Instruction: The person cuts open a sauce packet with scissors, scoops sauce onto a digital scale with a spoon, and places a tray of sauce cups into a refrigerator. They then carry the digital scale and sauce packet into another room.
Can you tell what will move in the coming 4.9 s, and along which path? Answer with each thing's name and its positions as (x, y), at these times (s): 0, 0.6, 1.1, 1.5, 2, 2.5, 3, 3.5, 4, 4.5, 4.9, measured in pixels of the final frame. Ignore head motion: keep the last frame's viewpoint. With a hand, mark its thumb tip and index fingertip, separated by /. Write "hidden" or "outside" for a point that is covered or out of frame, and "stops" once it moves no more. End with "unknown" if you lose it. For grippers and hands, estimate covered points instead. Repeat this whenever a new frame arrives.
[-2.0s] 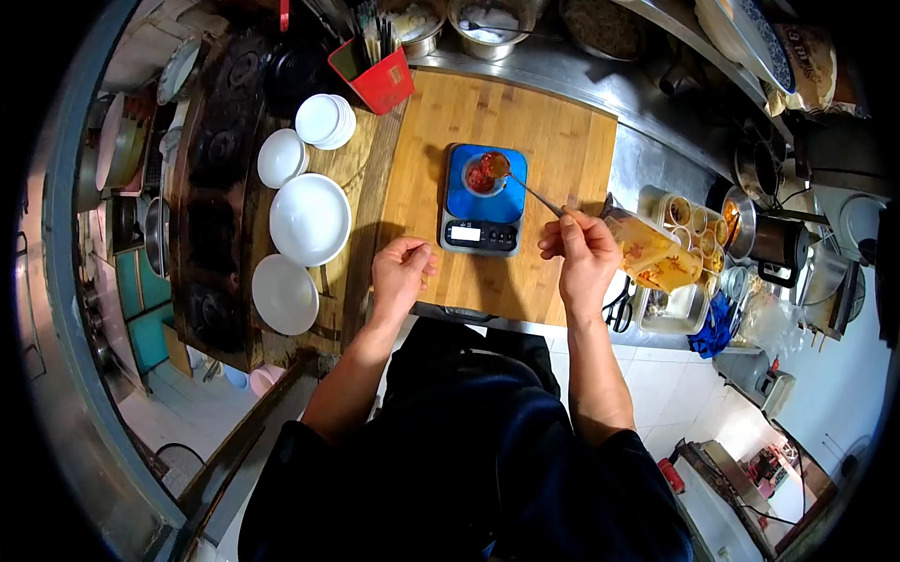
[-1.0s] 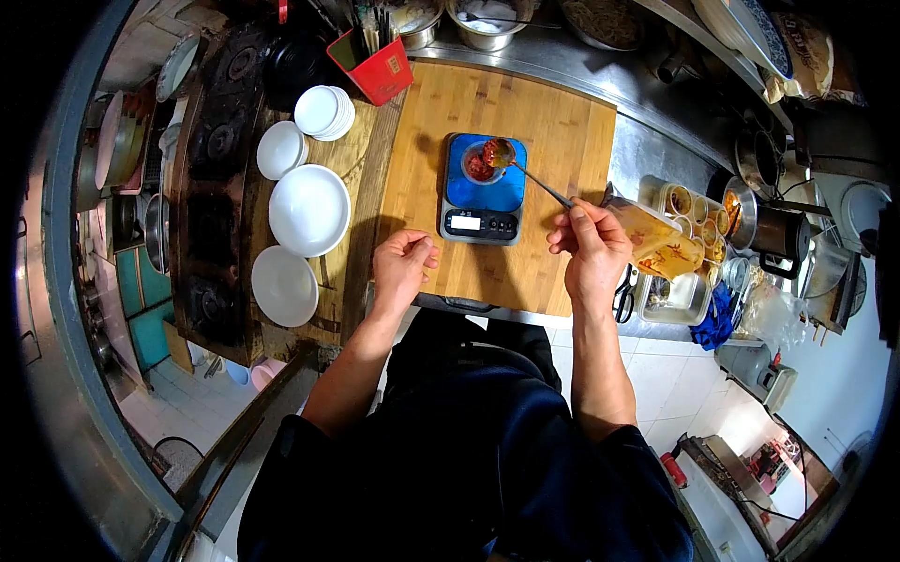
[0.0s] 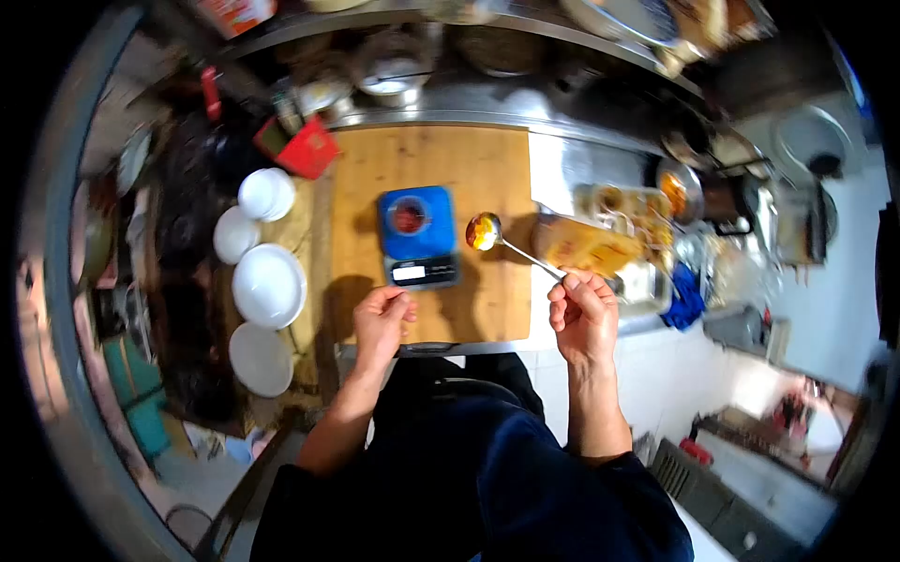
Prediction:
long metal spoon: (517, 251) (601, 270) (603, 273) (661, 278) (645, 263) (638, 266) (640, 265) (657, 271) stops
small clear cup of red sauce: (408, 216) (408, 216) (408, 216) (408, 216) (408, 216) (408, 216) (408, 216) (408, 216) (414, 217) (459, 256) (480, 276)
left hand: (405, 295)/(407, 294) (539, 273)/(537, 272) (556, 261)/(551, 259) (530, 282)/(527, 283) (515, 309)/(514, 309) (518, 306)/(515, 304) (509, 301)/(506, 304) (396, 228)/(378, 205) (419, 241)/(420, 183) (472, 278)/(455, 200) (496, 303)/(485, 215)
right hand: (574, 277)/(565, 270) (648, 296)/(641, 293) (649, 289)/(641, 289) (703, 310)/(698, 304) (674, 284)/(672, 278) (666, 289)/(667, 281) (655, 283)/(660, 268) (652, 320)/(661, 306) (621, 346)/(628, 332) (534, 318)/(537, 273) (520, 311)/(512, 263)

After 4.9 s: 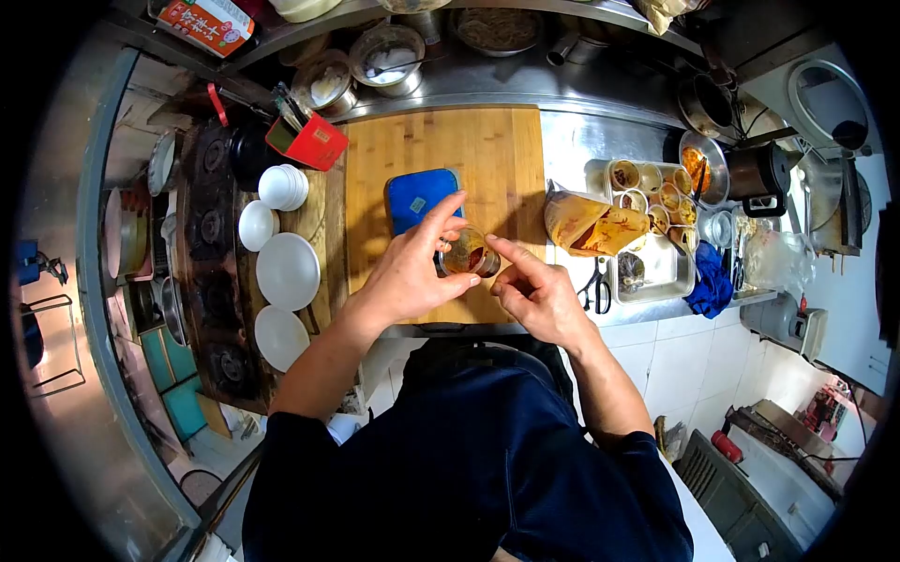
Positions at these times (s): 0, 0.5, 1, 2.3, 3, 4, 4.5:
small clear cup of red sauce: (468, 254) (473, 252) (483, 254) (679, 276) (666, 252) (663, 258) (663, 258)
left hand: (476, 280)/(459, 193) (481, 273)/(472, 191) (474, 275)/(495, 205) (685, 297)/(695, 252) (669, 272)/(680, 236) (594, 324)/(586, 299) (563, 320)/(553, 299)
right hand: (506, 290)/(494, 240) (505, 303)/(491, 256) (518, 301)/(498, 266) (701, 338)/(697, 315) (701, 324)/(701, 307) (694, 317)/(694, 307) (657, 290)/(649, 296)

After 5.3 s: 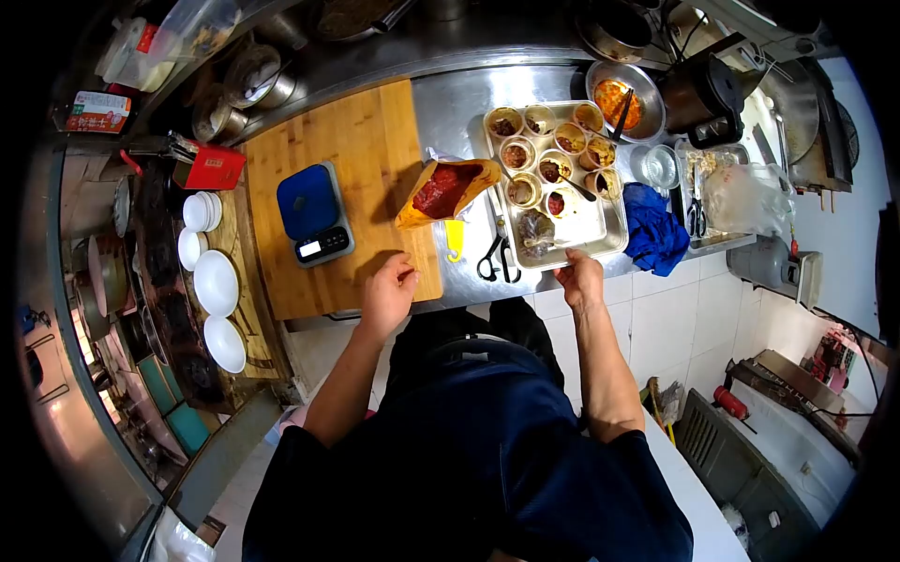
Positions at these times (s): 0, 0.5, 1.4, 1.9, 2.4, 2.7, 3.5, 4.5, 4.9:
metal tray of sauce cups: (555, 184) (559, 189) (556, 209) (555, 244) (557, 250) (557, 254) (546, 215) (515, 190) (516, 189)
steel refrigerator door: hidden hidden hidden hidden hidden hidden hidden (666, 326) (683, 359)
left hand: (415, 273)/(407, 256) (418, 266)/(411, 248) (450, 270)/(447, 256) (484, 277)/(482, 267) (521, 301)/(519, 298) (533, 303)/(523, 306) (532, 269)/(528, 277) (511, 261)/(507, 259) (514, 256)/(510, 260)
right hand: (569, 249)/(564, 248) (572, 257)/(568, 253) (568, 278)/(564, 273) (560, 312)/(557, 307) (567, 314)/(563, 309) (570, 318)/(566, 314) (596, 305)/(571, 300) (543, 296)/(532, 292) (599, 371)/(595, 373)

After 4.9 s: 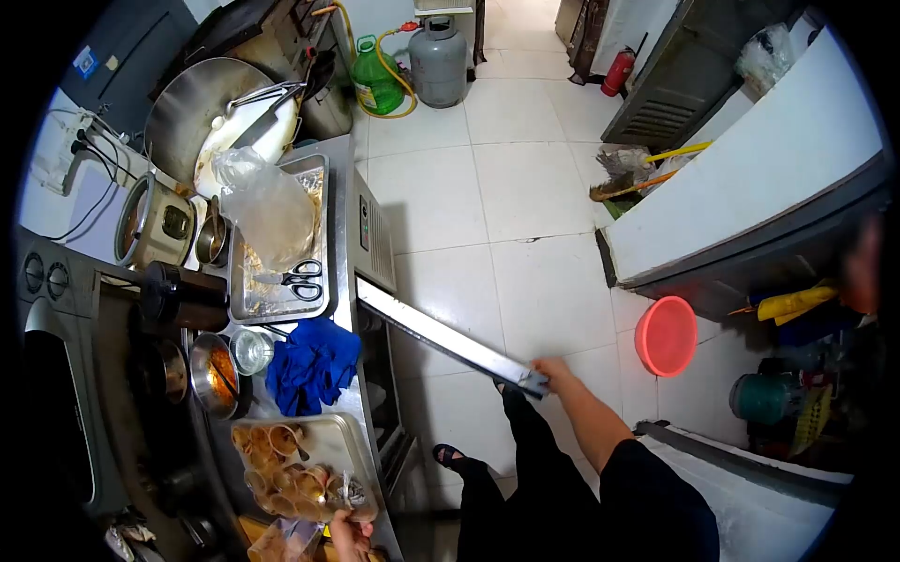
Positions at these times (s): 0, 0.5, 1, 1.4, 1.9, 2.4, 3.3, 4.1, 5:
metal tray of sauce cups: (305, 469) (314, 471) (356, 488) (468, 436) (457, 372) (389, 364) (335, 349) hidden hidden
steel refrigerator door: (444, 340) (416, 336) (416, 336) (416, 336) (416, 336) (416, 336) (416, 336) (416, 336) (383, 346)
left hand: (343, 505)/(351, 504) (355, 510)/(360, 506) (405, 527)/(408, 521) (499, 492)/(506, 489) (430, 451)/(410, 434) (418, 444)/(403, 430) (410, 446)/(401, 432) (401, 442)/(395, 426) (406, 460)/(397, 440)
right hand: (528, 360)/(531, 364) (486, 423)/(486, 419) (425, 508)/(433, 489) (536, 474)/(532, 463) (503, 400)/(506, 395) (426, 382)/(431, 378) (344, 374)/(347, 366) (366, 356)/(365, 346) (496, 283)/(510, 267)

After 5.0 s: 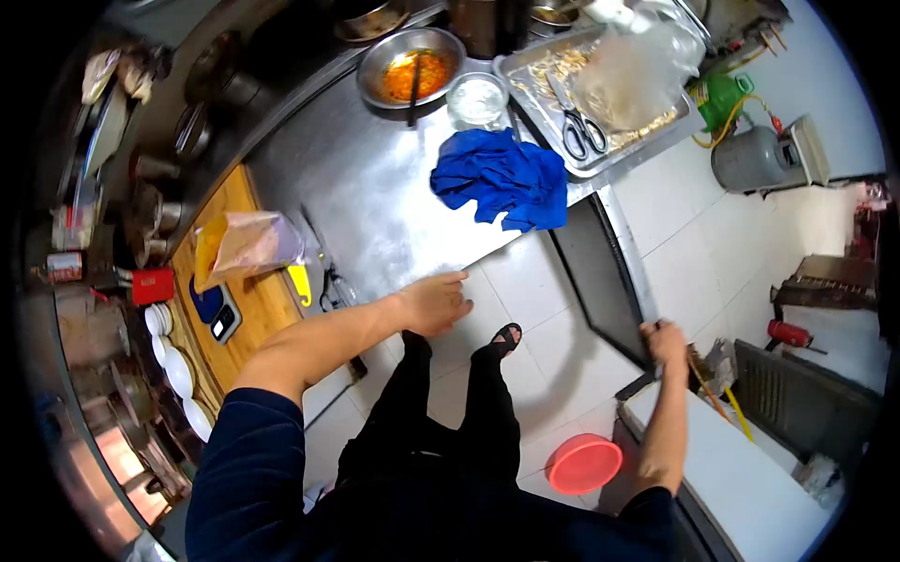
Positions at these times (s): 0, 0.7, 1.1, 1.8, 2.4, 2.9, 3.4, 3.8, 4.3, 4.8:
blue cloth: (501, 178) (497, 170) (510, 184) (416, 181) stops
plastic packet of red sauce: (247, 246) (247, 246) (247, 246) (247, 246) (247, 246) (241, 247) (225, 224) (257, 229) (256, 222) (272, 217)
left hand: (450, 325)/(466, 304) (316, 389)/(316, 373) (299, 362)/(297, 350) (252, 294)/(237, 287) (215, 280)/(213, 265) (206, 238)/(214, 228) (181, 252)/(187, 250) (210, 249)/(217, 245) (209, 256)/(214, 250) (206, 332)/(194, 327)
right hand: (645, 326)/(658, 330) (465, 177)/(527, 157) (498, 196)/(512, 182) (317, 246)/(319, 226) (248, 279)/(249, 254) (234, 271)/(225, 258) (219, 198)/(224, 199) (261, 190)/(264, 189) (250, 215)/(255, 218) (243, 212)/(249, 210)

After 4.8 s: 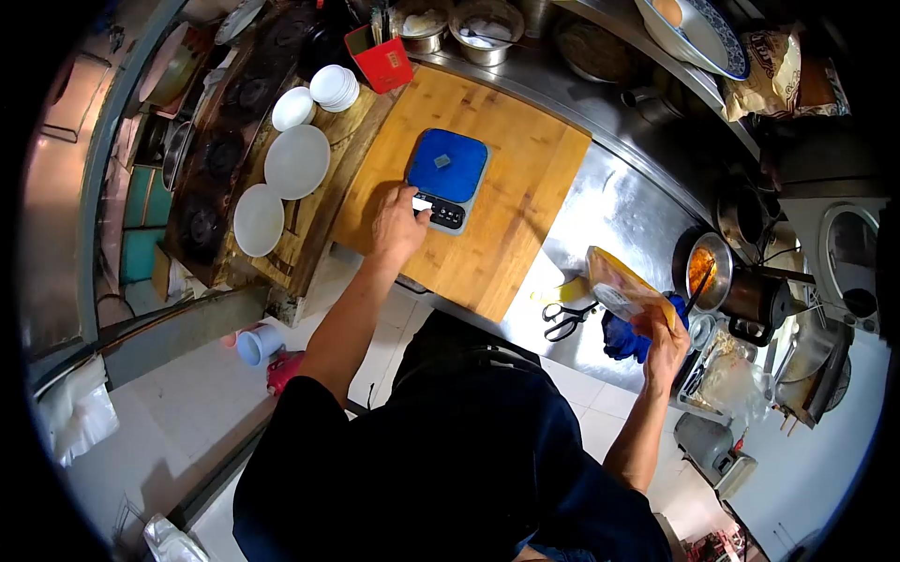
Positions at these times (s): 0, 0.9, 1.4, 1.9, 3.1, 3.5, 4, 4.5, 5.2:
plastic packet of red sauce: (627, 288) (662, 341) (666, 343) (557, 371) outside outside outside outside (263, 559)
blue digital scale: (444, 180) (442, 180) (465, 230) (419, 434) outside outside outside outside outside
left hand: (428, 213)/(411, 185) (453, 223)/(406, 175) (450, 265)/(451, 258) (434, 471)/(434, 461) outside outside outside outside outside
right hand: (656, 310)/(650, 301) (683, 372)/(679, 367) (688, 378)/(680, 373) (588, 386)/(581, 378) outside outside outside outside outside/(260, 561)

